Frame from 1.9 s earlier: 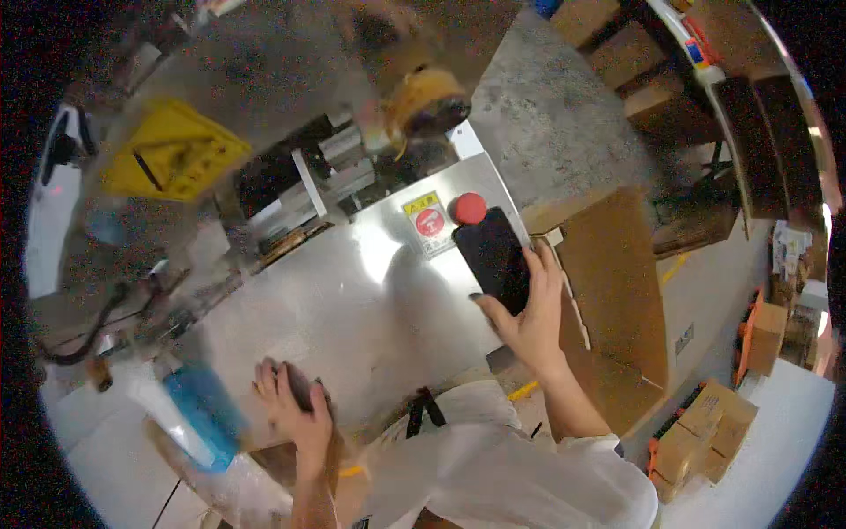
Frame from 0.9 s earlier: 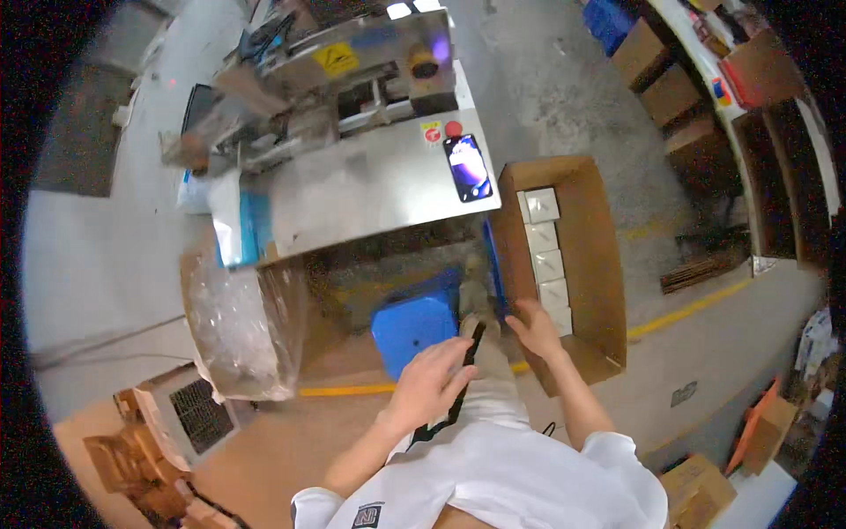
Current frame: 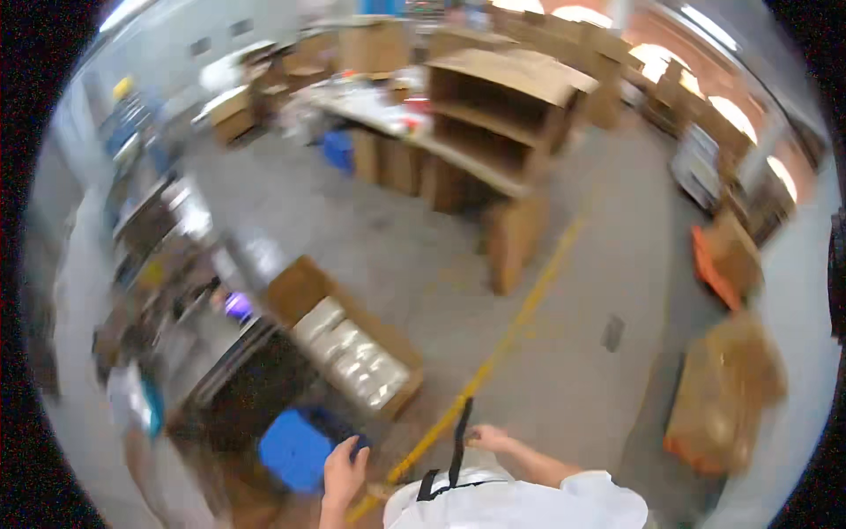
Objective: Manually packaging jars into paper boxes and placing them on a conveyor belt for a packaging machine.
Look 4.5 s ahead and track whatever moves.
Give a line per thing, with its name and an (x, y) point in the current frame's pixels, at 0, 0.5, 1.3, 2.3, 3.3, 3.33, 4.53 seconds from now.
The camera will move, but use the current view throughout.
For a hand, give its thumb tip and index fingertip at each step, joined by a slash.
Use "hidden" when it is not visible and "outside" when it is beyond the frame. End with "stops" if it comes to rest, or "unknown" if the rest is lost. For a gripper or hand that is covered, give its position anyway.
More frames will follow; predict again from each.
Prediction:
dark translucent drinking bottle: hidden hidden hidden (328, 56) (334, 62) (335, 61) (276, 28)
left hand: (370, 451)/(358, 440) (548, 340)/(544, 338) (436, 152)/(437, 150) (326, 103)/(323, 104) (340, 81)/(335, 79) (340, 80)/(335, 79) (280, 33)/(279, 32)
right hand: (473, 445)/(470, 436) (562, 377)/(566, 380) (477, 219)/(479, 222) (366, 120)/(366, 121) (335, 98)/(341, 92) (336, 98)/(341, 92) (306, 69)/(305, 71)

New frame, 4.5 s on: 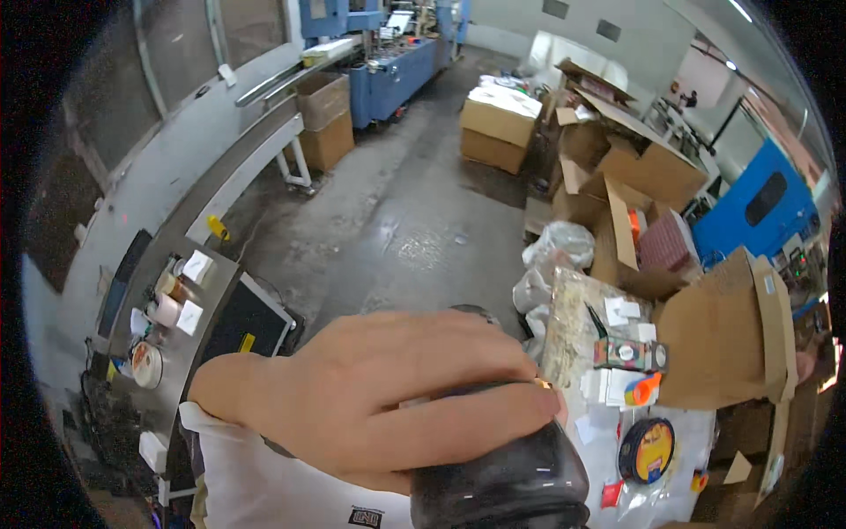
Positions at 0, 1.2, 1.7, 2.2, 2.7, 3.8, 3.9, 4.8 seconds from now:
dark translucent drinking bottle: (500, 456) (627, 520) (593, 354) (510, 390) (559, 407) (626, 425) (623, 422) hidden
gold bottle lid: hidden hidden (597, 380) (589, 329) (672, 357) (700, 392) (695, 387) hidden
left hand: (493, 459)/(533, 402) (575, 494)/(646, 495) (487, 413)/(549, 323) (489, 427)/(513, 380) (518, 437)/(544, 400) (576, 448)/(598, 430) (576, 448)/(599, 424) (395, 203)/(397, 216)
right hand: (544, 401)/(548, 380) (548, 403)/(550, 387) (570, 405)/(589, 374) (526, 428)/(527, 386) (548, 450)/(574, 406) (589, 450)/(610, 434) (588, 446)/(609, 430) (482, 341)/(487, 338)

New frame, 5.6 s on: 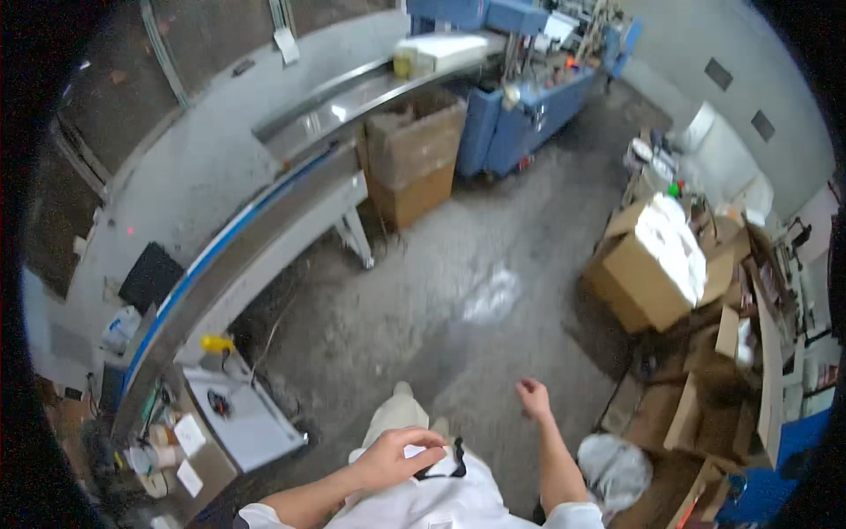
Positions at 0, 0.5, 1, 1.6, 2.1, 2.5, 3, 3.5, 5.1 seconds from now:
tape-wrapped jar with silvery top: hidden (415, 66) (415, 66) (414, 65) (427, 42) (477, 58) (460, 56) (445, 63) (461, 56)
stack of white paper napkins: hidden hidden (428, 58) (428, 58) (428, 58) (425, 56) (425, 57) (321, 115) (310, 104)
stack of white paper napkins: hidden hidden (443, 52) (443, 52) (443, 52) (443, 52) (443, 52) (443, 52) (393, 77)
left hand: (445, 457)/(447, 447) (399, 115)/(401, 117) (399, 62)/(397, 73) (381, 66)/(375, 80) (399, 67)/(402, 78) (439, 53)/(413, 58) (425, 60)/(410, 61) (313, 122)/(309, 129) (384, 92)/(384, 90)
right hand: (521, 388)/(525, 384) (507, 301)/(513, 300) (469, 106)/(469, 104) (422, 76)/(403, 62) (440, 45)/(430, 34) (484, 50)/(477, 57) (470, 52)/(454, 53) (450, 47)/(442, 57) (468, 44)/(454, 54)

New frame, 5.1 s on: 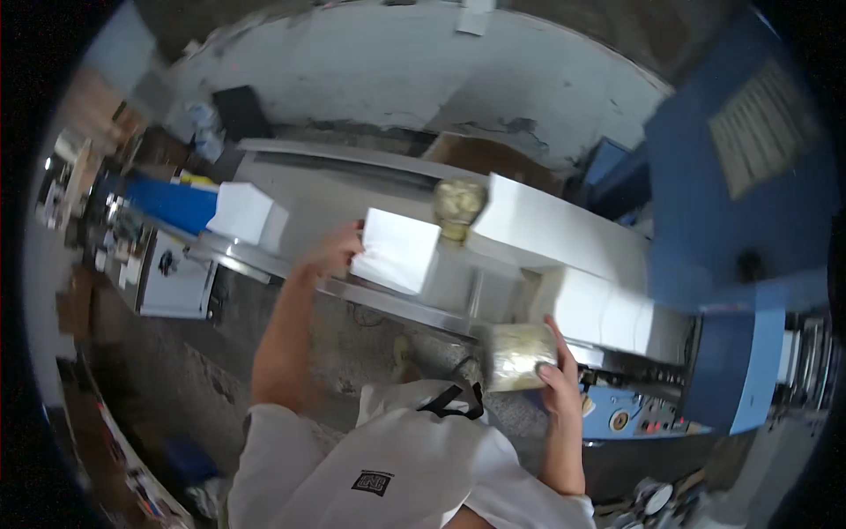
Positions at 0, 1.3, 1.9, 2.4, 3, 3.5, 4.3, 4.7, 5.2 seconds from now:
tape-wrapped jar with silvery top: (518, 357) (580, 401) (550, 364) (561, 359) (582, 394) (602, 408) (585, 323) (599, 317) (599, 317)
stack of white paper napkins: (395, 250) (273, 222) stops
stack of white paper napkins: (578, 307) (587, 302) (495, 280) (326, 239) stops
stack of white paper napkins: (621, 320) (621, 320) (621, 320) (621, 320) (611, 312) (612, 306) (459, 325) (539, 394) (553, 467)
left hand: (365, 255)/(373, 251) (588, 315)/(566, 277) (459, 282)/(459, 254) (376, 269)/(376, 251) (607, 321)/(580, 289) (610, 320)/(590, 285) (424, 347)/(437, 304) (501, 384)/(519, 365) (537, 460)/(539, 441)
right hand: (545, 369)/(553, 320) (601, 419)/(604, 370) (579, 380)/(578, 332) (588, 374)/(591, 337) (608, 415)/(611, 362) (621, 429)/(630, 379) (583, 337)/(616, 304) (596, 385)/(560, 372) (636, 454)/(624, 446)

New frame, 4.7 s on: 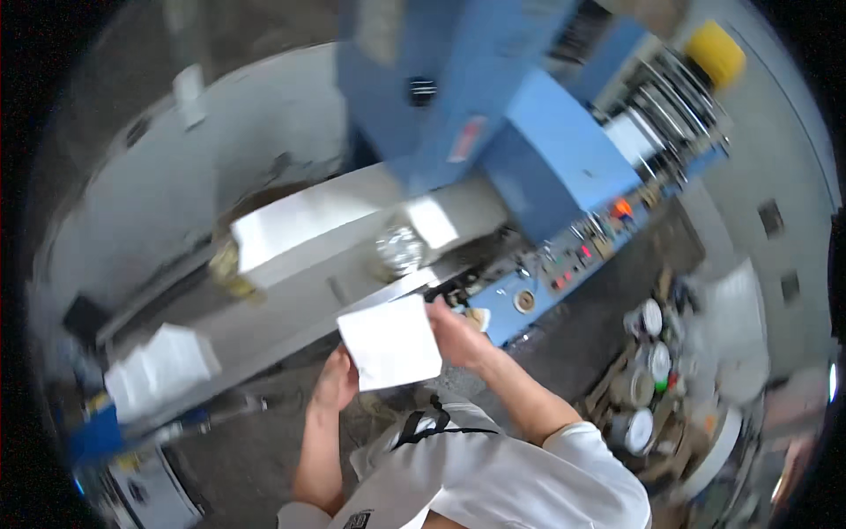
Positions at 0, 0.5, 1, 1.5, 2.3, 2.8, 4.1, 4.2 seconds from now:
stack of white paper napkins: (390, 343) (483, 390) (560, 392) (542, 415) (549, 418) (547, 415) (520, 423) (513, 429)
black control knob: hidden (575, 271) (575, 271) (575, 271) (575, 271) (585, 268) (595, 284) (595, 284)
left hand: (357, 361)/(368, 337) (473, 392)/(465, 377) (563, 381)/(545, 388) (544, 397)/(522, 407) (556, 402)/(540, 409) (553, 403)/(539, 402) (515, 432)/(502, 414) (509, 438)/(497, 419)
right hand: (436, 297)/(403, 314) (560, 314)/(547, 318) (589, 232)/(585, 238) (601, 231)/(594, 235) (590, 262)/(590, 257) (579, 277)/(579, 269) (542, 368)/(511, 383) (537, 376)/(506, 386)

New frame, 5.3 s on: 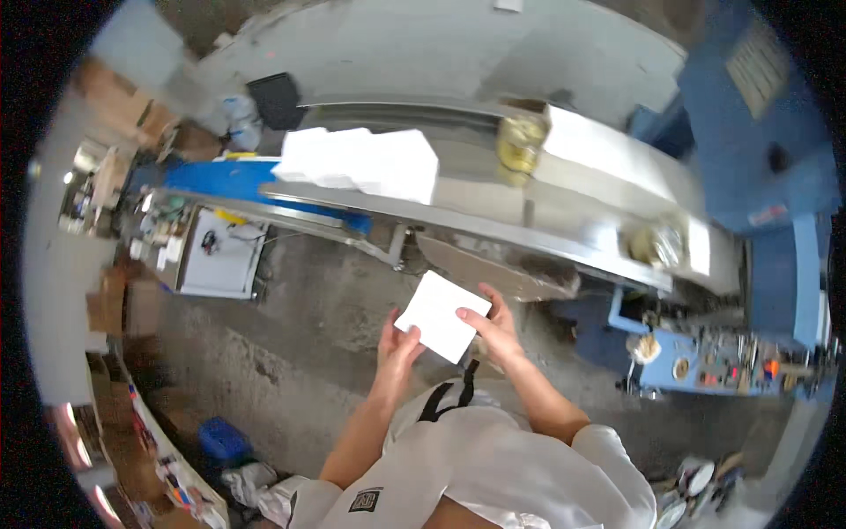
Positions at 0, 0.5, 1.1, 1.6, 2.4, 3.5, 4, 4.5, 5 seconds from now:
stack of white paper napkins: (443, 316) (309, 270) (199, 223) (192, 168) (166, 183) hidden hidden hidden hidden
plastic-wrapped pack of white napkins: hidden (138, 251) (138, 251) (138, 251) (138, 251) (138, 251) (138, 250) (129, 271) (121, 287)
left hand: (417, 328)/(403, 312) (303, 282)/(297, 270) (202, 277)/(206, 275) (212, 295)/(218, 301) (192, 288)/(197, 294) (144, 324)/(148, 326) (136, 258)/(142, 262) (129, 272)/(135, 273) (121, 287)/(126, 283)
right hand: (465, 313)/(483, 287) (325, 273)/(358, 233) (207, 215)/(216, 201) (191, 164)/(201, 157) (180, 175)/(186, 173) (144, 251)/(147, 246) (139, 246)/(144, 242) (131, 264)/(135, 260) (123, 284)/(127, 280)

